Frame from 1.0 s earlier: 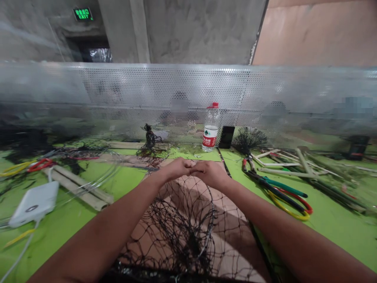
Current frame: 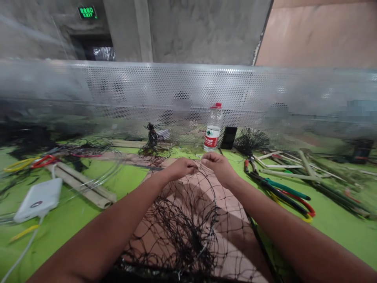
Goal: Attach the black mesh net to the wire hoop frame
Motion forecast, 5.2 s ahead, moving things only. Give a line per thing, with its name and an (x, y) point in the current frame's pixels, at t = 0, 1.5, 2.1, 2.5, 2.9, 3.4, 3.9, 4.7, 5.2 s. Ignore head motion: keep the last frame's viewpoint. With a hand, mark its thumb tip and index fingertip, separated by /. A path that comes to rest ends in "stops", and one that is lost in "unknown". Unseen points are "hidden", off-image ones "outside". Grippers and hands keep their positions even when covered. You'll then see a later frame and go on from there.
silver wire hoop: (214, 214) (209, 213) (207, 217) (207, 217) (206, 217) (206, 217) (207, 216) (209, 216) (209, 218)
left hand: (196, 171)/(193, 175) (193, 165)/(192, 167) (192, 166)/(194, 162) (193, 165)/(192, 167) (193, 167)/(195, 168) (193, 170)/(195, 171) (191, 169)/(190, 172) (195, 171)/(198, 174) (199, 171)/(190, 176)
right hand: (201, 161)/(202, 163) (208, 150)/(205, 147) (203, 173)/(200, 158) (197, 176)/(201, 181) (197, 179)/(201, 182) (199, 178)/(199, 182) (198, 165)/(195, 163) (209, 155)/(209, 157) (206, 155)/(207, 159)

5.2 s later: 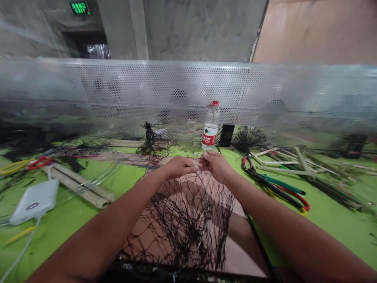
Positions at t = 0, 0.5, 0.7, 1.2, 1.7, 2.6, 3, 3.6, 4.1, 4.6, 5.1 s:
black mesh net: (184, 222) (181, 221) (181, 221) (182, 223) (184, 224) (183, 223) (183, 224) (182, 221) (182, 220) (180, 217) (177, 218)
silver wire hoop: (207, 215) (203, 216) (202, 216) (202, 216) (201, 216) (202, 216) (202, 216) (202, 215) (203, 214) (200, 211) (200, 209)
left hand: (197, 169)/(188, 174) (196, 167)/(188, 172) (193, 166)/(194, 168) (192, 172)/(199, 168) (192, 174)/(197, 178) (193, 174)/(196, 178) (193, 173)/(197, 177) (192, 170)/(201, 169) (191, 173)/(194, 171) (191, 165)/(186, 169) (189, 162)/(192, 160)
right hand: (204, 154)/(204, 157) (205, 174)/(199, 169) (202, 170)/(201, 171) (205, 165)/(204, 166) (205, 164)/(206, 167) (203, 170)/(204, 174) (204, 165)/(202, 162) (205, 165)/(205, 167) (207, 164)/(206, 166) (207, 167)/(206, 169) (204, 174)/(206, 175)

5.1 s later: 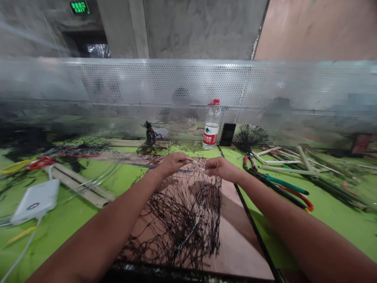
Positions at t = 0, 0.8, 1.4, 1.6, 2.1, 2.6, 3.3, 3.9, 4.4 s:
silver wire hoop: (201, 209) (205, 210) (197, 213) (197, 213) (198, 215) (199, 214) (201, 214) (203, 213) (207, 214)
left hand: (190, 162)/(193, 160) (196, 170)/(199, 163) (190, 169)/(192, 169) (190, 171)/(198, 162) (193, 169)/(196, 167) (194, 172)/(199, 160) (191, 170)/(197, 166) (192, 165)/(194, 166) (197, 166)/(199, 166)
right hand: (205, 174)/(207, 175) (202, 174)/(208, 179) (201, 173)/(207, 180) (201, 171)/(206, 180) (201, 172)/(206, 180) (201, 171)/(206, 180) (201, 170)/(207, 178) (196, 178)/(204, 184) (188, 182)/(196, 187)

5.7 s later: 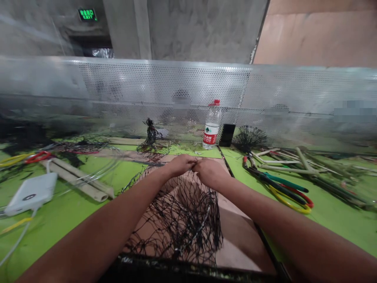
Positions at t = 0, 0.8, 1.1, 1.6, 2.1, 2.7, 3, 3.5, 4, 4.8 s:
silver wire hoop: (207, 212) (208, 213) (207, 213) (202, 215) (200, 209) (198, 209) (199, 212) (202, 214) (198, 213) (198, 214)
left hand: (193, 166)/(196, 170) (197, 166)/(197, 168) (201, 169)/(199, 170) (197, 164)/(197, 167) (194, 162)/(188, 168) (191, 155)/(192, 161) (193, 157)/(195, 162) (196, 161)/(191, 168) (194, 163)/(193, 167) (194, 164)/(190, 170)
right hand: (200, 171)/(197, 174) (200, 157)/(204, 158) (199, 157)/(203, 159) (202, 168)/(197, 159) (206, 163)/(205, 163) (205, 161)/(206, 157) (196, 171)/(194, 164) (193, 174)/(201, 179) (201, 165)/(199, 163) (203, 166)/(201, 167)

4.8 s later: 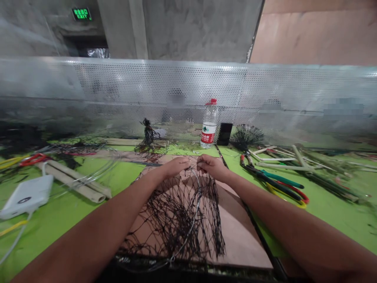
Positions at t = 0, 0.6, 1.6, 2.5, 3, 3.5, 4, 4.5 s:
silver wire hoop: (196, 212) (197, 217) (197, 217) (201, 217) (202, 217) (201, 216) (201, 216) (204, 211)
left hand: (192, 163)/(187, 169) (192, 170)/(187, 173) (194, 170)/(186, 173) (197, 171)/(188, 173) (196, 168)/(187, 172) (194, 163)/(192, 169) (192, 170)/(194, 167) (193, 166)/(194, 167)
right hand: (200, 165)/(199, 166) (198, 164)/(194, 154) (198, 164)/(197, 166) (202, 165)/(197, 160) (204, 160)/(198, 155) (198, 163)/(196, 161) (199, 165)/(202, 167) (202, 162)/(205, 166)

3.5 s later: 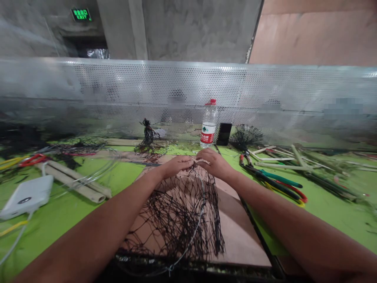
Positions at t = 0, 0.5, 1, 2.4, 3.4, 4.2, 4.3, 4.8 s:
silver wire hoop: (200, 215) (201, 215) (204, 211) (204, 209) (201, 206) stops
left hand: (193, 163)/(191, 169) (192, 170)/(193, 167) (192, 166)/(193, 167) (192, 162)/(191, 165) (190, 160)/(190, 161) stops
right hand: (198, 163)/(196, 161) (198, 165)/(201, 167) (201, 162)/(205, 166) (199, 160)/(204, 165) (191, 169)/(199, 174) (198, 159)/(195, 154) (196, 161)/(193, 154) (192, 166)/(191, 157)

